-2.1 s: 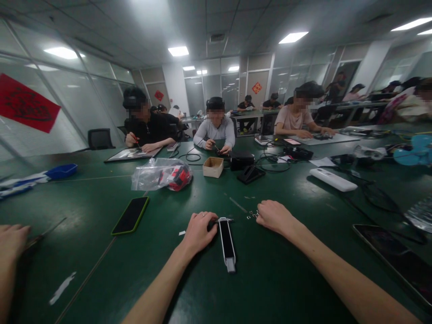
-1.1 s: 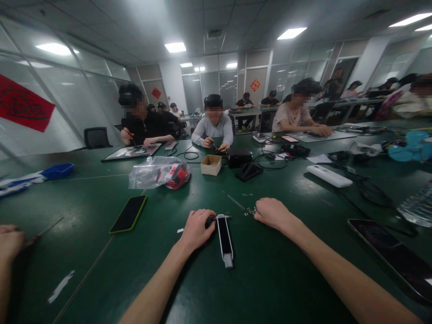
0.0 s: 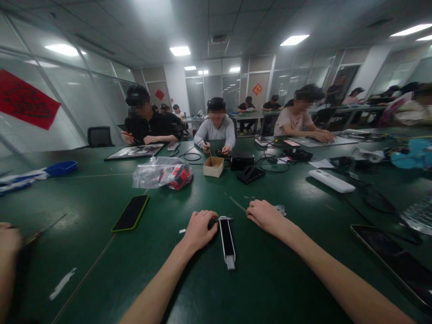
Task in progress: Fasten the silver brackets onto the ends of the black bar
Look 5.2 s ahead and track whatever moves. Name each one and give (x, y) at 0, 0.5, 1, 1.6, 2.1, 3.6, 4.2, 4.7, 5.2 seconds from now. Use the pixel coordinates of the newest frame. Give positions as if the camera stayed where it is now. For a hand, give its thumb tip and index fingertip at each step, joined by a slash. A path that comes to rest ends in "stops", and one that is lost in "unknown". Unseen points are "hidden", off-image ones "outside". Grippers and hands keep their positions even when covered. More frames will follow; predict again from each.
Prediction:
right hand: (249, 215)/(249, 217) (248, 213)/(249, 215) (231, 218)/(228, 221) (233, 216)/(231, 218) (235, 219)/(232, 219) (272, 218)/(269, 219) (270, 220)/(269, 223) (264, 223)/(261, 223) (262, 229)/(257, 222)

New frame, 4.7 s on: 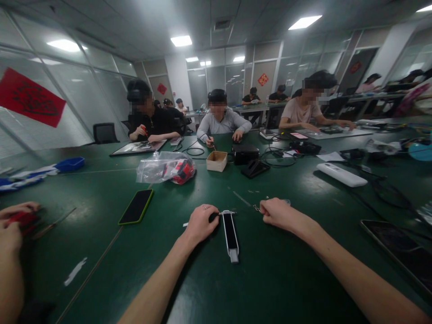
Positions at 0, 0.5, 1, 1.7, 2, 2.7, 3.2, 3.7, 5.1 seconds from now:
left hand: (217, 216)/(220, 215) (217, 217)/(221, 215) (216, 214)/(220, 206) (231, 223)/(229, 224) (221, 217)/(223, 212) (217, 215)/(219, 213) (218, 216)/(219, 215) (219, 218)/(221, 214) (215, 216)/(219, 212)
right hand: (268, 217)/(265, 218) (265, 223)/(260, 216) (240, 215)/(239, 218) (232, 221)/(238, 224) (235, 212)/(239, 214) (239, 214)/(237, 214) (237, 214)/(236, 215) (237, 214)/(236, 215) (267, 204)/(268, 206)

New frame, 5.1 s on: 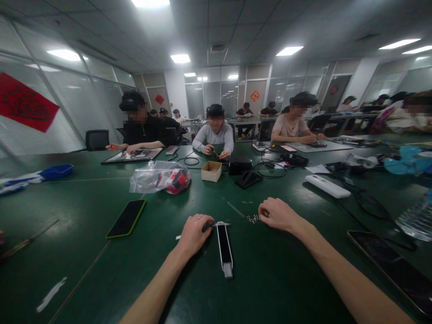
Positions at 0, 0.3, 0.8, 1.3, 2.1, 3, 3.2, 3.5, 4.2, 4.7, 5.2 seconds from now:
left hand: (210, 227)/(214, 223) (209, 227)/(213, 222) (210, 229)/(215, 222) (224, 232)/(224, 227) (218, 227)/(221, 226) (208, 229)/(212, 228) (209, 229)/(212, 229) (210, 229)/(212, 228) (213, 228)/(215, 227) stops
right hand: (261, 215)/(262, 217) (260, 217)/(260, 220) (240, 224)/(239, 227) (228, 227)/(226, 229) stops

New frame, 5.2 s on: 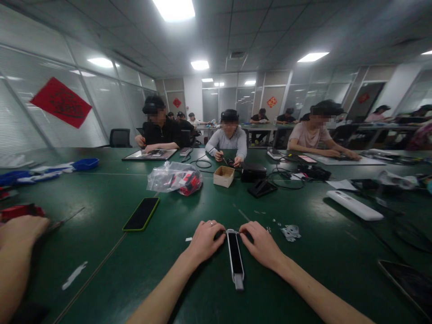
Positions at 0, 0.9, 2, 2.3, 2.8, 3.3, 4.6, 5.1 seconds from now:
left hand: (224, 234)/(226, 234) (225, 233)/(226, 234) (223, 235)/(226, 231) (222, 236)/(225, 227) (235, 239)/(238, 241) (237, 239)/(237, 242) (219, 234)/(220, 234) (220, 235)/(222, 234)
right hand: (242, 233)/(240, 235) (272, 221)/(268, 222) (271, 234)/(275, 238) (268, 231)/(271, 234) (241, 243)/(238, 244) (240, 238)/(242, 238) (246, 233)/(243, 234) (244, 233)/(242, 234)

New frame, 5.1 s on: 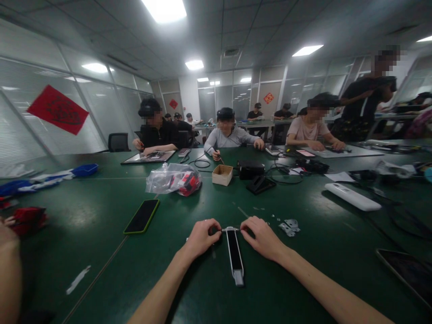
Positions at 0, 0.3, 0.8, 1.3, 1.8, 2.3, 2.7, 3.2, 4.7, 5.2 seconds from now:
right hand: (243, 231)/(241, 232) (243, 231)/(241, 232) (242, 231)/(240, 232) (245, 230)/(242, 231) (271, 222)/(267, 225) (267, 226)/(268, 229) (253, 224)/(252, 227) (243, 228)/(242, 231) stops

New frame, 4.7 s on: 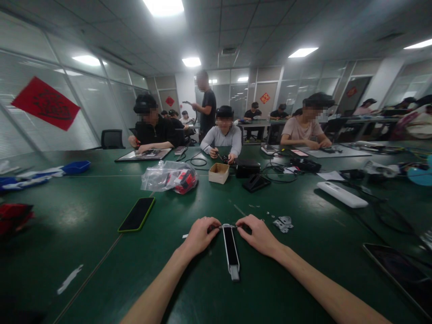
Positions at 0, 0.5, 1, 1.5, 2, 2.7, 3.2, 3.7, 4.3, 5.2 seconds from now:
right hand: (239, 228)/(236, 228) (238, 228)/(236, 227) (237, 226)/(234, 227) (235, 227)/(232, 228) (236, 227)/(233, 228) (264, 215)/(260, 215) (266, 220)/(265, 224) (262, 221)/(266, 222) (262, 216)/(263, 218) (240, 225)/(236, 225)

